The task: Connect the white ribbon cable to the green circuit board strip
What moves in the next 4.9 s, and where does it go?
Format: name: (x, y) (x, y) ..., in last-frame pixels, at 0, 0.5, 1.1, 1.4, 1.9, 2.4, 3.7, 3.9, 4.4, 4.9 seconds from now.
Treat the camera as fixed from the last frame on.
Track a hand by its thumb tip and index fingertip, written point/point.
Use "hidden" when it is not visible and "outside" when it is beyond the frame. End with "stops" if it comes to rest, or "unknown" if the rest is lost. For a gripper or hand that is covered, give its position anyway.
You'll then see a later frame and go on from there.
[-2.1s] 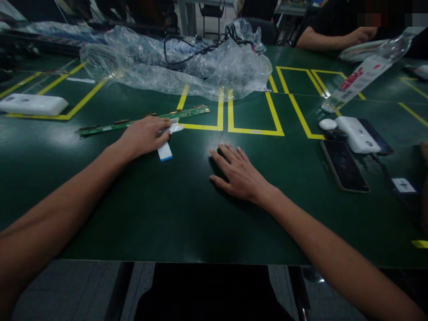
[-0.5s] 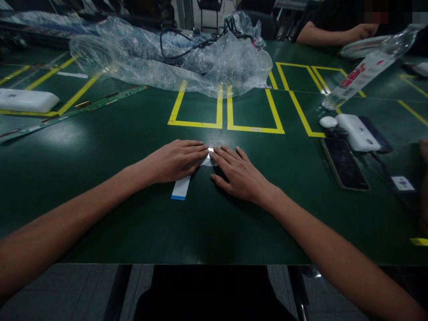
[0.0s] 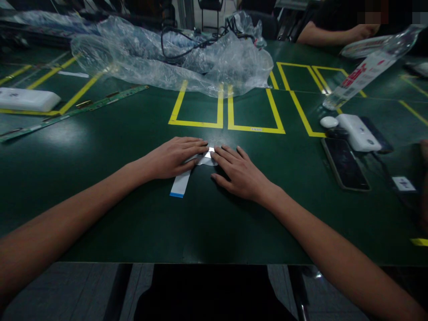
green circuit board strip: (75, 111) (75, 111) (75, 111) (72, 112) (150, 119) (185, 137) (185, 137) (186, 136) (185, 136) (181, 133)
left hand: (197, 161)/(211, 151) (197, 161)/(210, 150) (149, 119)/(139, 107) (114, 110)/(98, 109) (171, 137)/(163, 120) (197, 167)/(203, 144) (197, 164)/(207, 149) (196, 162)/(205, 147) (199, 163)/(209, 148) (196, 157)/(207, 146)

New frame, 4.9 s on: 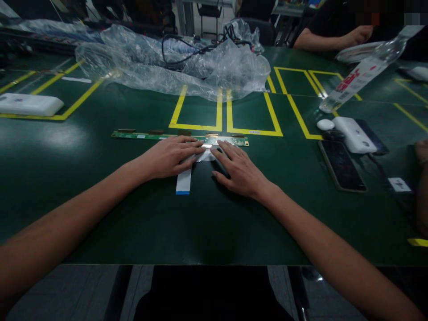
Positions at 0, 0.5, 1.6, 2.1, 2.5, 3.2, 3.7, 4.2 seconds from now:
green circuit board strip: (181, 137) (57, 125) (70, 119) (87, 119) (190, 141) (187, 142) (178, 137) (66, 123)
white ribbon cable: (187, 170) (104, 122) (194, 176) (195, 174) (193, 179) (191, 179) (192, 168) (110, 122)
left hand: (196, 159)/(206, 149) (110, 114)/(94, 110) unknown

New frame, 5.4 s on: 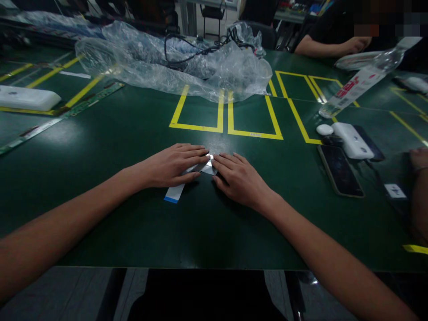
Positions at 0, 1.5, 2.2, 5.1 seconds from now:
green circuit board strip: (59, 119) (193, 142) (184, 147) (58, 119)
white ribbon cable: (185, 178) (188, 182) (187, 184) (121, 119)
left hand: (199, 174)/(211, 160) (202, 173)/(209, 155) (198, 178)/(212, 164) (130, 115)/(124, 118)

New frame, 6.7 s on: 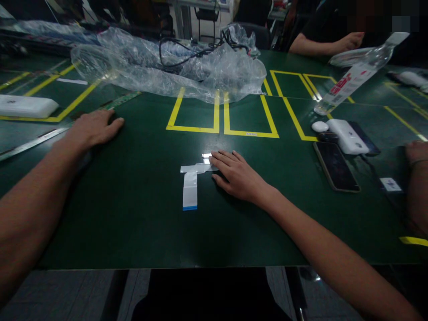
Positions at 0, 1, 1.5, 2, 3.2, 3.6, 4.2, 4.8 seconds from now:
green circuit board strip: (71, 127) (180, 147) (121, 135) (62, 123) (62, 123) (67, 123) (148, 128) (186, 144)
left hand: (125, 120)/(117, 113) (200, 173)/(207, 156) unknown

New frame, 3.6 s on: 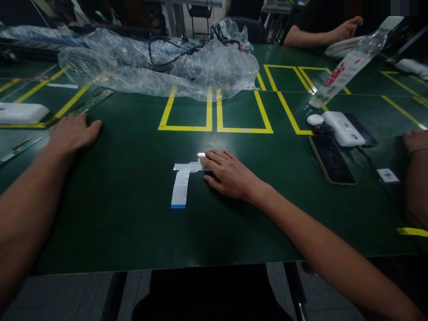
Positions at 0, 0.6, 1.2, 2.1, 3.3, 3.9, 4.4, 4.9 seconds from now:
green circuit board strip: (53, 128) (133, 129) (170, 143) (166, 142) (148, 129) (147, 134) stops
white ribbon cable: (183, 177) (182, 176) (182, 179) (179, 179) (181, 181) stops
left hand: (110, 124)/(103, 123) (165, 145)/(165, 130) (184, 170)/(197, 154) (187, 172)/(198, 155) (190, 168)/(201, 155) (186, 169)/(198, 156) stops
right hand: (206, 178)/(199, 159) (205, 177)/(198, 159) (204, 177)/(196, 158) (203, 175)/(197, 154) (203, 175)/(197, 152) (203, 170)/(197, 154) (209, 167)/(200, 156) (210, 166)/(200, 155)

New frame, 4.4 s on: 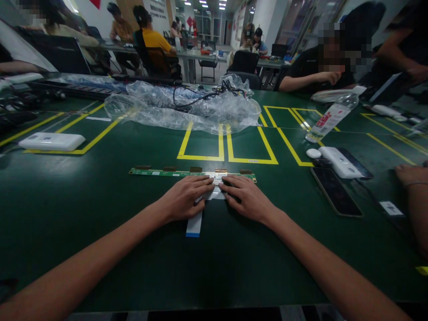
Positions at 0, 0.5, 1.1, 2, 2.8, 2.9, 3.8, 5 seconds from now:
green circuit board strip: (193, 175) (195, 175) (195, 176) hidden (67, 164) (67, 164) (164, 166) (190, 179)
white ribbon cable: (197, 211) (199, 212) (197, 210) hidden (205, 211) (205, 211) (203, 205) (198, 209)
right hand: (227, 197)/(218, 186) (227, 196)/(218, 185) (226, 196)/(217, 184) (230, 195)/(221, 185) (225, 201)/(215, 185) (225, 202)/(214, 186) (222, 204)/(214, 187) (221, 199)/(212, 185)

